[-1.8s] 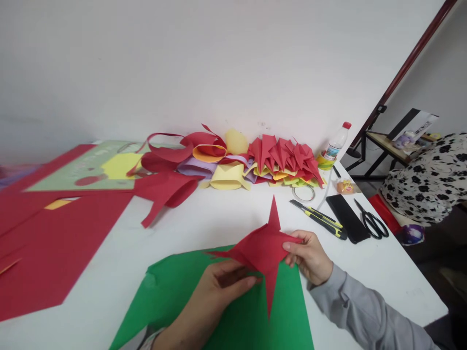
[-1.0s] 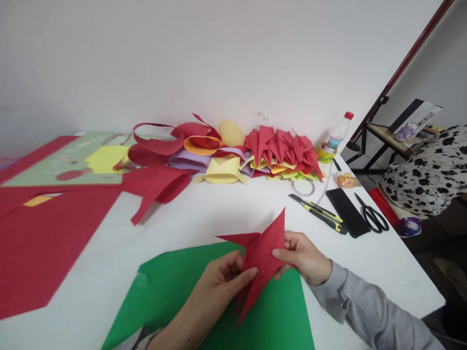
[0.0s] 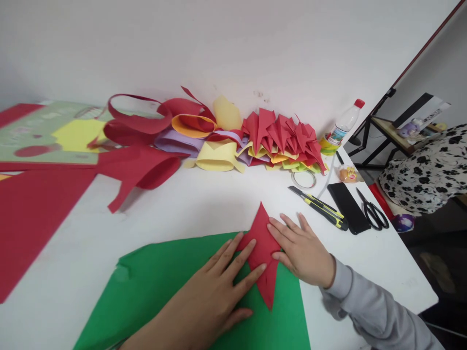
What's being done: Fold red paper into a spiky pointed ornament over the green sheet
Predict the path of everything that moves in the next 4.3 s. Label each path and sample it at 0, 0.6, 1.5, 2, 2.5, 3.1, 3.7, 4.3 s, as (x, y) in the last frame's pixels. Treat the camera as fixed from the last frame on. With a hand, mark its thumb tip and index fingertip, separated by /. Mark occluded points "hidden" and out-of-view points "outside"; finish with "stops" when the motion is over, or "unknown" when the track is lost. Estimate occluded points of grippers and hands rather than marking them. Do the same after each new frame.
left hand: (247, 305)/(270, 265) (255, 308)/(269, 264) (253, 308)/(260, 273) (225, 282)/(246, 269) (223, 276)/(246, 262) (235, 279)/(249, 268) (210, 245)/(214, 244) (223, 256)/(231, 259)
right hand: (271, 256)/(266, 228) (267, 264)/(263, 226) (273, 278)/(272, 239) (275, 272)/(270, 241) (275, 270)/(266, 259) (267, 298)/(265, 258) (267, 297)/(265, 258) (275, 268)/(270, 245)

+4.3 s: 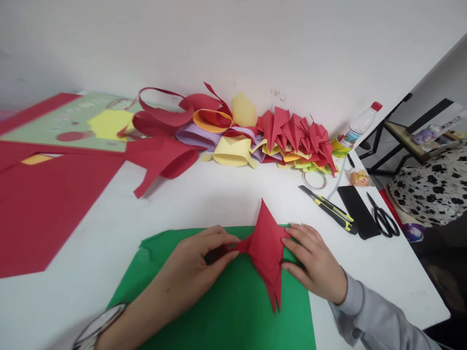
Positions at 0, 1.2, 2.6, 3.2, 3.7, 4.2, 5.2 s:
red spiky folded paper ornament: (266, 245) (269, 243) (277, 248) (276, 249) (276, 259) (257, 240) (279, 247)
left hand: (237, 248)/(243, 251) (236, 243)/(237, 249) (248, 250)/(245, 258) (269, 247)/(275, 234) (267, 252)/(272, 252) (251, 251)/(242, 271) (274, 250)/(275, 248)
right hand: (284, 264)/(281, 241) (302, 240)/(296, 236) (311, 233)/(312, 238) (285, 261)/(281, 227) (289, 239)/(284, 230) (274, 271)/(284, 224) (284, 246)/(268, 247)

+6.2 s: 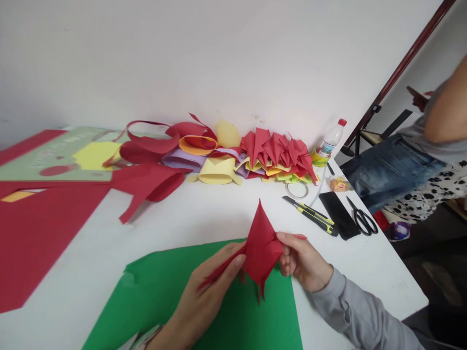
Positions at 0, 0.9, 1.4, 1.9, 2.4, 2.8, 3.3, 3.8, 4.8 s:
red spiky folded paper ornament: (261, 249) (258, 256) (251, 261) (248, 258) (257, 271) (259, 259) (263, 255) (266, 251) (255, 266)
left hand: (247, 255)/(259, 250) (237, 238)/(249, 230) (232, 243)/(244, 239) (242, 245)/(238, 245) (252, 266)/(245, 252) (259, 262)/(251, 257) (257, 261)/(242, 276) (255, 262)/(240, 277) (244, 248)/(243, 248)
right hand: (274, 234)/(283, 255) (283, 260)/(270, 244) (279, 262)/(273, 252) (261, 271)/(268, 263) (268, 255)/(261, 263) (275, 243)/(278, 262) (281, 238)/(296, 261) (287, 228)/(287, 242) (262, 266)/(258, 259)

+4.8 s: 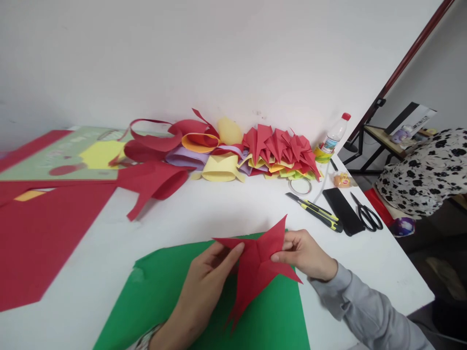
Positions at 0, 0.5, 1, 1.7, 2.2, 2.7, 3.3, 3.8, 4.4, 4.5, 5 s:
red spiky folded paper ornament: (260, 262) (262, 265) (260, 266) (259, 249) (261, 257) (262, 259) (266, 257) stops
left hand: (249, 244)/(247, 244) (250, 245)/(249, 253) (253, 251)/(249, 253) (245, 242)/(243, 238) (235, 249)/(237, 240) (242, 274)/(266, 266) (260, 268)/(271, 260) (263, 285)/(279, 263) (259, 283)/(282, 271) (253, 280)/(283, 269) (253, 274)/(281, 264)
right hand: (268, 262)/(263, 255) (271, 260)/(262, 252) (272, 260)/(270, 253) (276, 240)/(278, 237) (275, 242)/(272, 239) (272, 240)/(274, 244) (282, 267)/(282, 270) (277, 295)/(278, 287) (283, 299)/(278, 286) (281, 291)/(277, 275) (293, 282)/(276, 264)

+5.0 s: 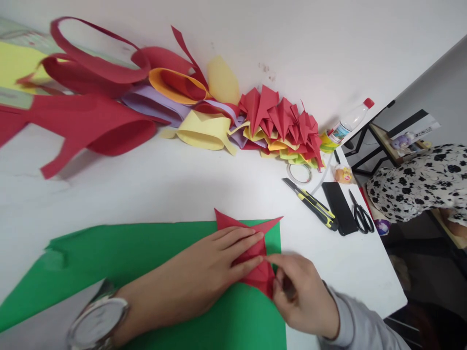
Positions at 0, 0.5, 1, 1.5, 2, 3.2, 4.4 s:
red spiky folded paper ornament: (252, 253) (251, 252) (252, 253) (253, 252) (252, 250) (251, 245) (252, 242)
left hand: (231, 268)/(267, 261) (236, 271)/(264, 258) (239, 273)/(264, 258) (244, 284)/(260, 276) (251, 292)/(265, 288) (249, 292)/(250, 290) (246, 274)/(251, 288)
right hand: (278, 284)/(262, 262) (271, 267)/(262, 264) (275, 269)/(267, 272) (274, 273)/(263, 274) (267, 283)/(264, 296) (259, 305)/(252, 286) (255, 284)/(250, 269)

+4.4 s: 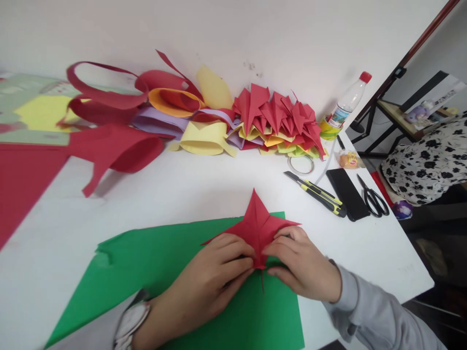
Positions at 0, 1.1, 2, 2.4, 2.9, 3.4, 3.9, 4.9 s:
red spiky folded paper ornament: (258, 233) (257, 235) (257, 232) (257, 233) (257, 233) (254, 237) (258, 243) (263, 243)
left hand: (253, 262)/(260, 274) (228, 258)/(246, 253) (242, 269)/(251, 262) (241, 277)/(246, 272) (221, 241)/(235, 236) (215, 241)/(239, 241) (225, 254)/(251, 256) (248, 244)/(258, 253)
right hand: (266, 271)/(259, 258) (258, 292)/(260, 271) (261, 267)/(257, 262) (268, 275)/(265, 273) (263, 276)/(260, 271) (274, 274)/(272, 271) (288, 272)/(282, 272) (284, 266)/(286, 272)

